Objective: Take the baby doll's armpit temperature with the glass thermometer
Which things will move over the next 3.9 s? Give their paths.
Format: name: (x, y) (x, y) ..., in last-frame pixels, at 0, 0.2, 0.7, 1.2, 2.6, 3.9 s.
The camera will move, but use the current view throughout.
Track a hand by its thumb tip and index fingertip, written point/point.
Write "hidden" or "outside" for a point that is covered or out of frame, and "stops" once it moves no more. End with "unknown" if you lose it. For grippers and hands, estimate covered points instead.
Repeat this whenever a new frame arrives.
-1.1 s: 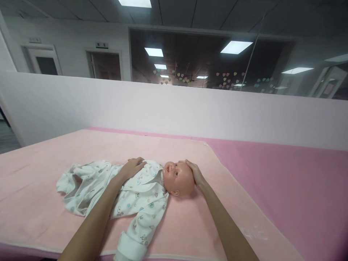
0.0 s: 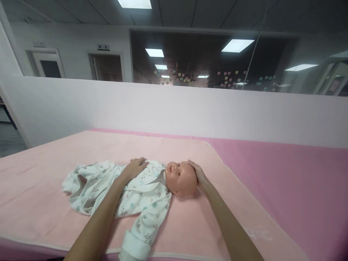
glass thermometer with blue tip: hidden hidden hidden hidden (152, 144) (176, 195)
left hand: (148, 162)/(148, 162) (148, 162)/(148, 162) (142, 153)/(144, 152) (158, 171)/(158, 170) (159, 176)/(162, 171) (158, 170)/(161, 170)
right hand: (188, 159)/(181, 164) (194, 157)/(189, 158) (186, 161)/(182, 165) (188, 160)/(184, 163) (172, 141)/(167, 142) (188, 193)/(180, 187)

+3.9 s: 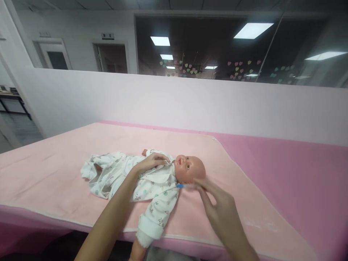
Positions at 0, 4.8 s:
glass thermometer with blue tip: (189, 186) (191, 213)

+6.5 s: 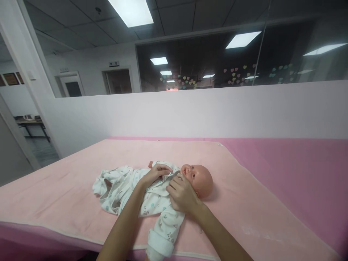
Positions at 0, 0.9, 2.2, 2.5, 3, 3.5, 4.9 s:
left hand: (171, 172)/(172, 172) (170, 176)/(173, 174) (169, 176)/(171, 173) (167, 181)/(172, 173) (158, 187)/(161, 181) (159, 186)/(160, 182) (155, 184)/(155, 178)
right hand: (173, 191)/(171, 193) (174, 178)/(173, 180) (172, 178)/(171, 179) (174, 177)/(171, 175) (159, 179)/(159, 181) (160, 179)/(162, 184) (159, 182)/(159, 185)

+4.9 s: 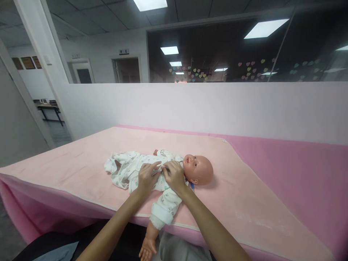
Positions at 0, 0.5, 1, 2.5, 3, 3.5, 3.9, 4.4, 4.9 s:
white patterned baby onesie: (152, 173) (152, 173) (152, 174) (152, 173) (151, 172) (149, 173) (150, 169) (147, 166) (151, 169)
left hand: (159, 168)/(160, 163) (160, 170)/(161, 162) (158, 169)/(159, 162) (157, 169)/(161, 169) (158, 169)/(161, 167) (152, 170)/(154, 166) (147, 170)/(148, 164) (146, 169)/(149, 166) (146, 170)/(148, 167)
right hand: (164, 166)/(164, 169) (165, 166)/(164, 169) (165, 166)/(164, 169) (164, 169)/(162, 168) (163, 167)/(161, 167) (162, 167)/(158, 165) (149, 167)/(148, 168) (150, 164)/(151, 168) (151, 164)/(152, 169)

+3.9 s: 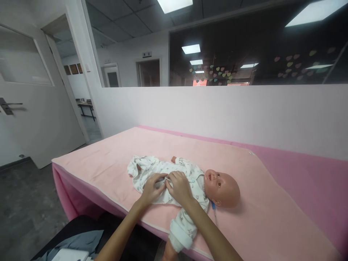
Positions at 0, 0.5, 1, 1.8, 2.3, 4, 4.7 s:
right hand: (168, 180)/(167, 180) (169, 177)/(170, 181) (170, 177)/(171, 182) (171, 178)/(170, 181) (170, 178)/(171, 182) (171, 178)/(170, 182) (198, 207)/(193, 204)

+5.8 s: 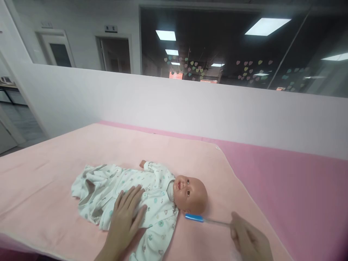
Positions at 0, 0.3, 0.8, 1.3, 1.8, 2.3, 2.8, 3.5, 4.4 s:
glass thermometer with blue tip: (184, 211) (185, 196) (166, 201) (176, 179) (174, 182) (174, 187) (172, 200) (177, 185) (180, 175)
left hand: (145, 208)/(147, 190) (143, 209)/(144, 191) (135, 211)/(141, 198) (138, 212)/(143, 201) stops

